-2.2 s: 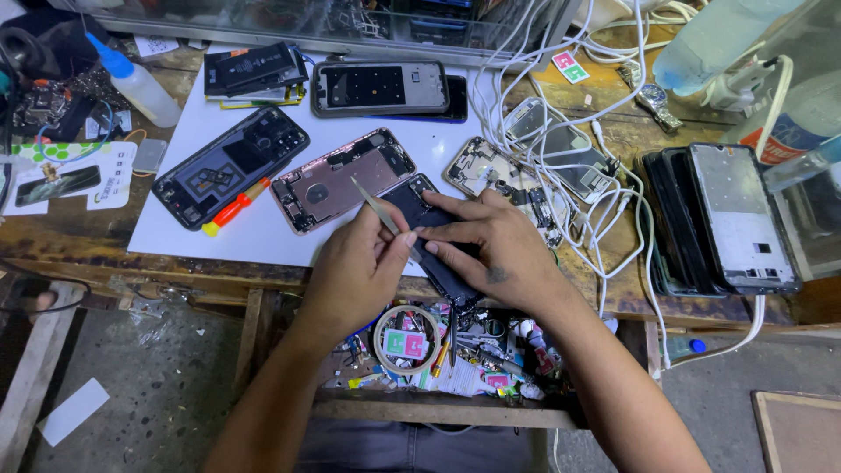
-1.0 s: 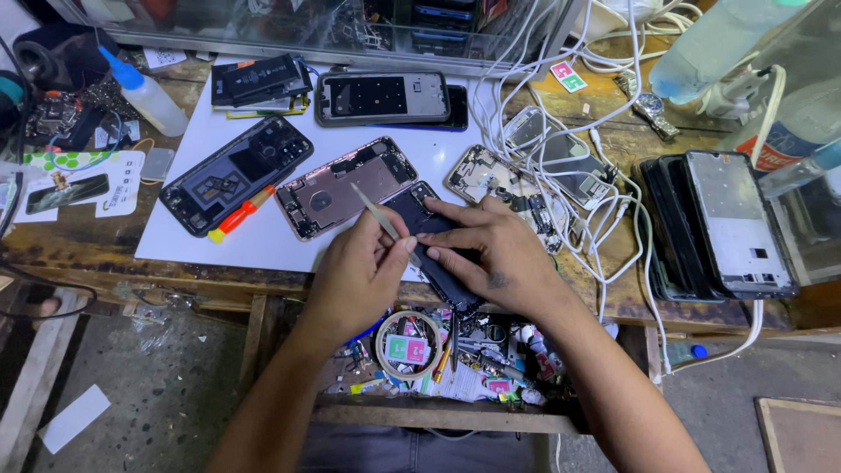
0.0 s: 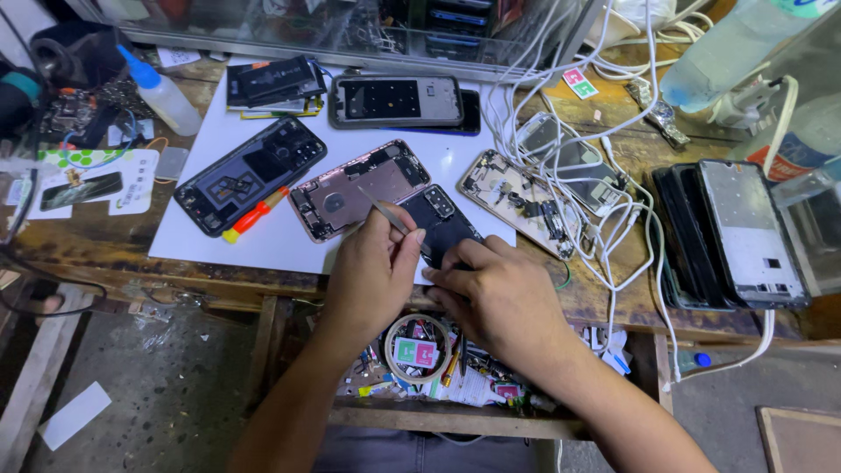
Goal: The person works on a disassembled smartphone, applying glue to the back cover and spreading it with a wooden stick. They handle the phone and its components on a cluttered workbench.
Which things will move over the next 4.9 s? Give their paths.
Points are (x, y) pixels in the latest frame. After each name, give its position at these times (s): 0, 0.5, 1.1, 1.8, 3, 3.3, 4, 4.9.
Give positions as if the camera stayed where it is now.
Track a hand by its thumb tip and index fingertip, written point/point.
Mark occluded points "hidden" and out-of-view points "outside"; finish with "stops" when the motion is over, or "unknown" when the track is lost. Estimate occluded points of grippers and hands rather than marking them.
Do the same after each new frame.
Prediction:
thin flat stick tool: (390, 217) (393, 221) (346, 206) (337, 203) (390, 223) (397, 226) stops
left hand: (418, 234)/(407, 226) (419, 234)/(406, 227) (383, 210)/(372, 206) (369, 204)/(359, 202) (417, 241)/(408, 234) stops
right hand: (438, 300)/(434, 282) (441, 285)/(443, 274) (450, 290)/(467, 274) (437, 295)/(431, 279) (454, 276)/(450, 246) stops

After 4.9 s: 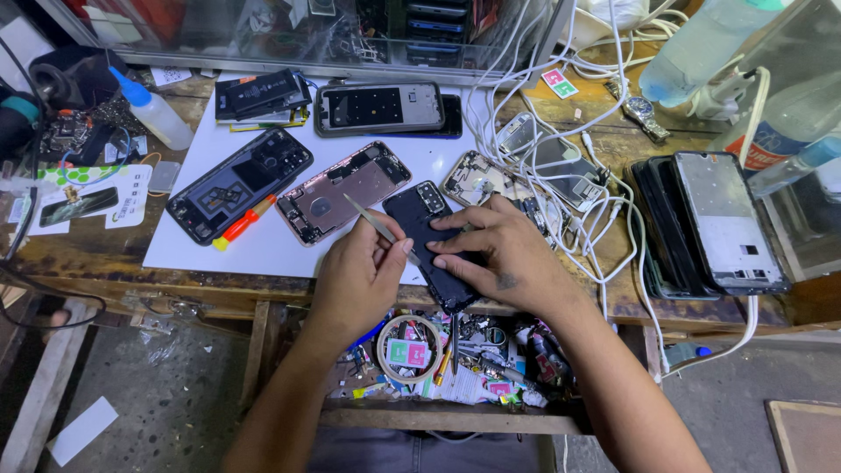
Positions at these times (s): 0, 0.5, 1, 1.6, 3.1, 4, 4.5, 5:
left hand: (408, 243)/(397, 237) (411, 250)/(400, 242) (413, 252)/(402, 246) (414, 255)/(403, 247) stops

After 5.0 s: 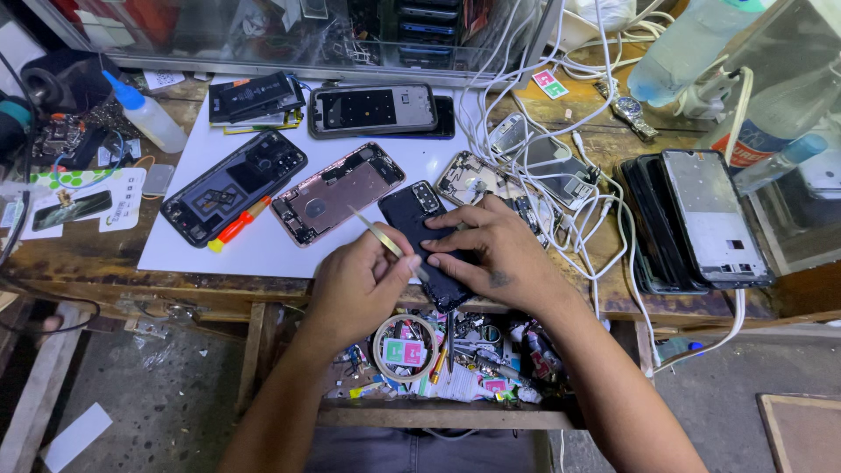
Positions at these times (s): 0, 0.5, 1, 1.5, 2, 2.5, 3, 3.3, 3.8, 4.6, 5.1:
thin flat stick tool: (385, 240) (364, 222) (367, 227) (372, 229) (374, 227) (375, 228) (380, 220) (354, 182) (322, 184) (367, 194) (378, 195)
left hand: (412, 259)/(401, 253) (386, 226)/(379, 226) (391, 230)/(386, 231) (393, 231)/(385, 232) (394, 231)/(384, 232) (393, 235)/(383, 235) (399, 233)/(397, 225) (381, 188)/(380, 189) (348, 186)/(350, 190) (388, 199)/(386, 208) (398, 198)/(391, 211)
right hand: (438, 267)/(430, 248) (430, 310)/(444, 278) (440, 311)/(435, 285) (438, 294)/(444, 276) (427, 299)/(421, 274) (421, 314)/(427, 307) (433, 364)/(460, 352) (438, 276)/(445, 234) (454, 299)/(418, 249) (420, 292)/(427, 259) (423, 292)/(433, 263)

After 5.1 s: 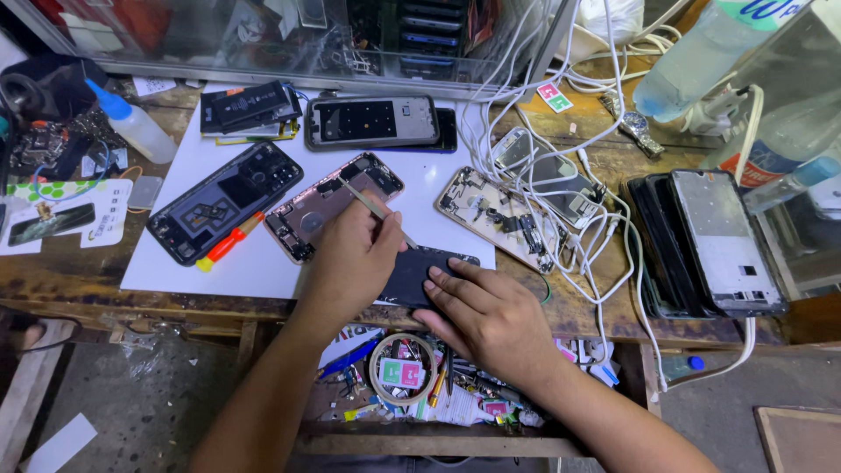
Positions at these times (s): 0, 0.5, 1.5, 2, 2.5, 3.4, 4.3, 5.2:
thin flat stick tool: (377, 212) (374, 211) (379, 214) (377, 213) (380, 216) (369, 214) (358, 213) (379, 226)
left hand: (398, 215)/(391, 228) (398, 215)/(390, 224) (401, 220)/(389, 227) (403, 220)/(393, 228) (403, 218)/(395, 228) (392, 217)/(385, 225) (382, 215)/(379, 225) (405, 235)/(391, 241)

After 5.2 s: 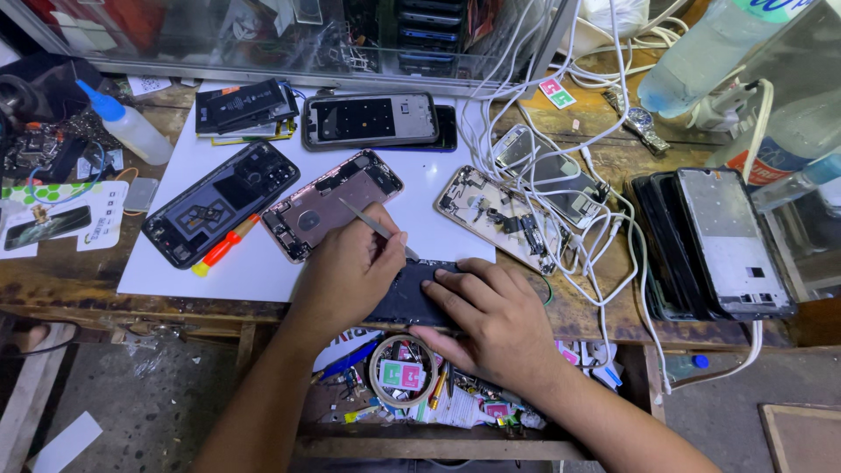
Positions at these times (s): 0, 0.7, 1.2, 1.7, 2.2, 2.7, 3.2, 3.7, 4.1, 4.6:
thin flat stick tool: (378, 229) (374, 224) (372, 224) (369, 224) (380, 231) (372, 226) (372, 224) (213, 162) (93, 115) (334, 275)
squeeze bottle with blue nozzle: (133, 130) (133, 130) (133, 130) (133, 130) (133, 130) (133, 130) (133, 130) (133, 130) (134, 126) (339, 283)
left hand: (405, 237)/(391, 243) (397, 236)/(382, 241) (393, 235)/(380, 238) (393, 235)/(382, 238) (398, 240)/(387, 241) (394, 237)/(383, 244) (395, 237)/(384, 242) (123, 160)/(97, 128) (165, 132)/(125, 120) (367, 298)/(354, 247)

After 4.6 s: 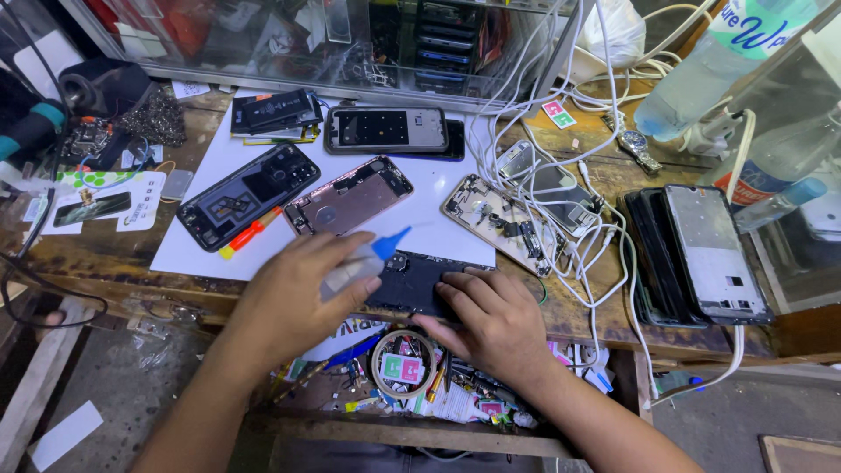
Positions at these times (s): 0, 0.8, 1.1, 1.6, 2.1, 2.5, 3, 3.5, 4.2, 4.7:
thin flat stick tool: (347, 264) (365, 282) (359, 280) (342, 277) (327, 277) (316, 278) (308, 289) (307, 297) (303, 324) (298, 344)
squeeze bottle with blue nozzle: (352, 269) (360, 292) (354, 290) (335, 288) (320, 287) (308, 291) (301, 302) (299, 311) (292, 339) (285, 359)
left hand: (376, 286)/(367, 240) (380, 303)/(374, 265) (372, 301)/(367, 262) (356, 300)/(350, 269) (338, 297)/(332, 268) (328, 299)/(321, 268) (322, 310)/(311, 280) (319, 318)/(314, 286) (311, 343)/(308, 308) (306, 366)/(302, 325)

